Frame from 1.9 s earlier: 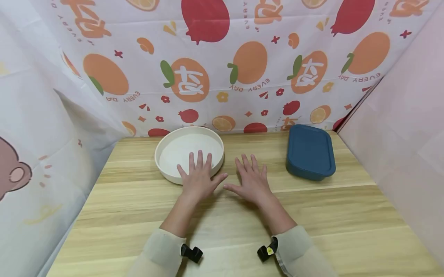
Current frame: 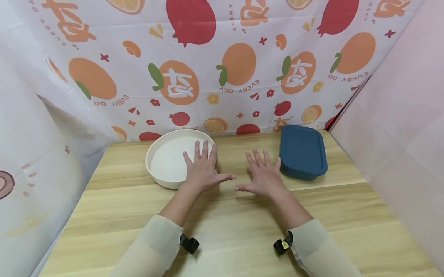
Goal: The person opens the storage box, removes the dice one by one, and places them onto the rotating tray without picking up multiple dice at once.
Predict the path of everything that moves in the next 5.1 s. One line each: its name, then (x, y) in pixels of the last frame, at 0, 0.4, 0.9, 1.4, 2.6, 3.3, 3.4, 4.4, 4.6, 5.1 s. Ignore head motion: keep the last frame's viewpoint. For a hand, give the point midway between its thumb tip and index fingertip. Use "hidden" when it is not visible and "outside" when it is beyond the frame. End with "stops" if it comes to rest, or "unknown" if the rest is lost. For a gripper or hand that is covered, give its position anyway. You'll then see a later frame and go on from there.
blue storage box: (302, 162) (302, 162) (297, 158) (263, 157) (254, 154) stops
blue box lid: (303, 149) (303, 149) (297, 148) (262, 147) (263, 135) (301, 151) stops
left hand: (213, 159) (233, 157) (245, 158) (234, 166) (234, 168) (233, 170) (231, 171) (154, 181) stops
right hand: (230, 169) (261, 158) (267, 162) (240, 171) (258, 151) (314, 164) (316, 166) (319, 165) (305, 154) (251, 157)

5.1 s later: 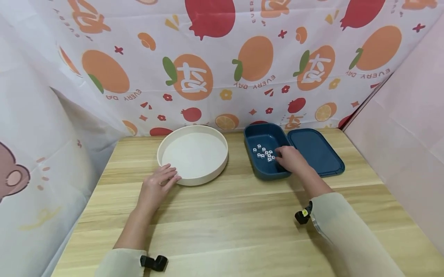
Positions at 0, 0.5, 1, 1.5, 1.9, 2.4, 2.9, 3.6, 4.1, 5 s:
small white die: (273, 158) (272, 157) (262, 147) (205, 159) (197, 167) stops
small white die: (269, 159) (269, 159) (269, 159) (269, 159) (269, 159) (269, 159) (269, 159) (267, 160) (267, 158) (258, 145)
right hand: (264, 155) (261, 158) (248, 149) (190, 162) (185, 170) (187, 173) (196, 152) (258, 162) (258, 161) (244, 146)

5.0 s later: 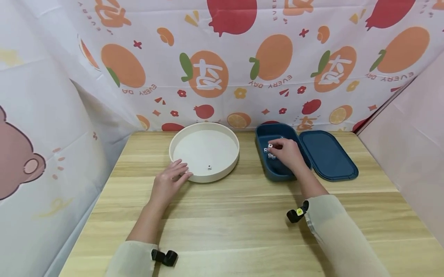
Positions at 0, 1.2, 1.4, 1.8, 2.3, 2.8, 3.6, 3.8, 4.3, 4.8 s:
small white die: (271, 145) (214, 162) stops
right hand: (257, 146) (203, 165) (203, 165) (203, 165) (202, 162) (244, 139) (269, 153) (268, 154) (269, 151) (267, 145)

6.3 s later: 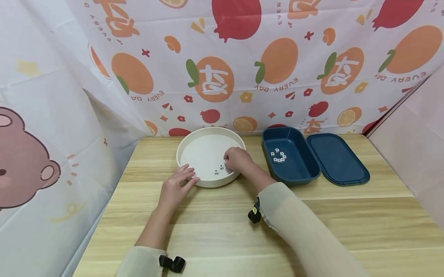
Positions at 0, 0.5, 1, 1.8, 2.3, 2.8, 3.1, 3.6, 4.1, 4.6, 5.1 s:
small white die: (284, 156) (284, 156) (284, 156) (284, 156) (285, 156) (285, 156) (286, 151) (266, 143) (229, 152) (227, 158) (228, 157)
right hand: (215, 163) (214, 164) (214, 164) (267, 146) (274, 156) (273, 158) (274, 153) (252, 143) (216, 153) (216, 158) (218, 159)

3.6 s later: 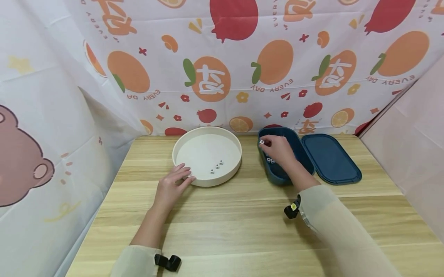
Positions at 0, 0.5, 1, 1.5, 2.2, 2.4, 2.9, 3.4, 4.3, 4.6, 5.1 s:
small white die: (262, 142) (225, 151) (223, 157) stops
small white die: (276, 159) (276, 159) (276, 159) (276, 159) (276, 159) (276, 159) (276, 159) (276, 159) (242, 144) (220, 150) (212, 156)
right hand: (248, 143) (212, 152) (212, 157) (214, 159) (213, 155) (220, 148) (263, 151) (263, 161) (228, 145) (207, 151) (199, 159)

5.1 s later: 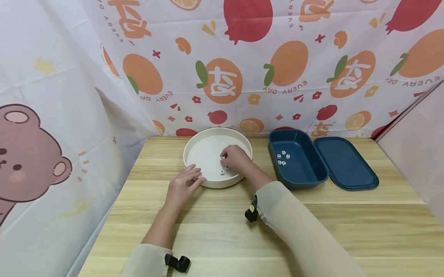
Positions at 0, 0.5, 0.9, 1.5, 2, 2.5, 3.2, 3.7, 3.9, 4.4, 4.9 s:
small white die: (288, 156) (288, 156) (288, 156) (288, 156) (288, 156) (289, 157) (265, 142) (240, 147) (232, 148) (227, 154) (227, 157)
right hand: (210, 160) (208, 165) (208, 165) (239, 140) (280, 152) (276, 158) (252, 143) (227, 147) (219, 150) (214, 156) (214, 159)

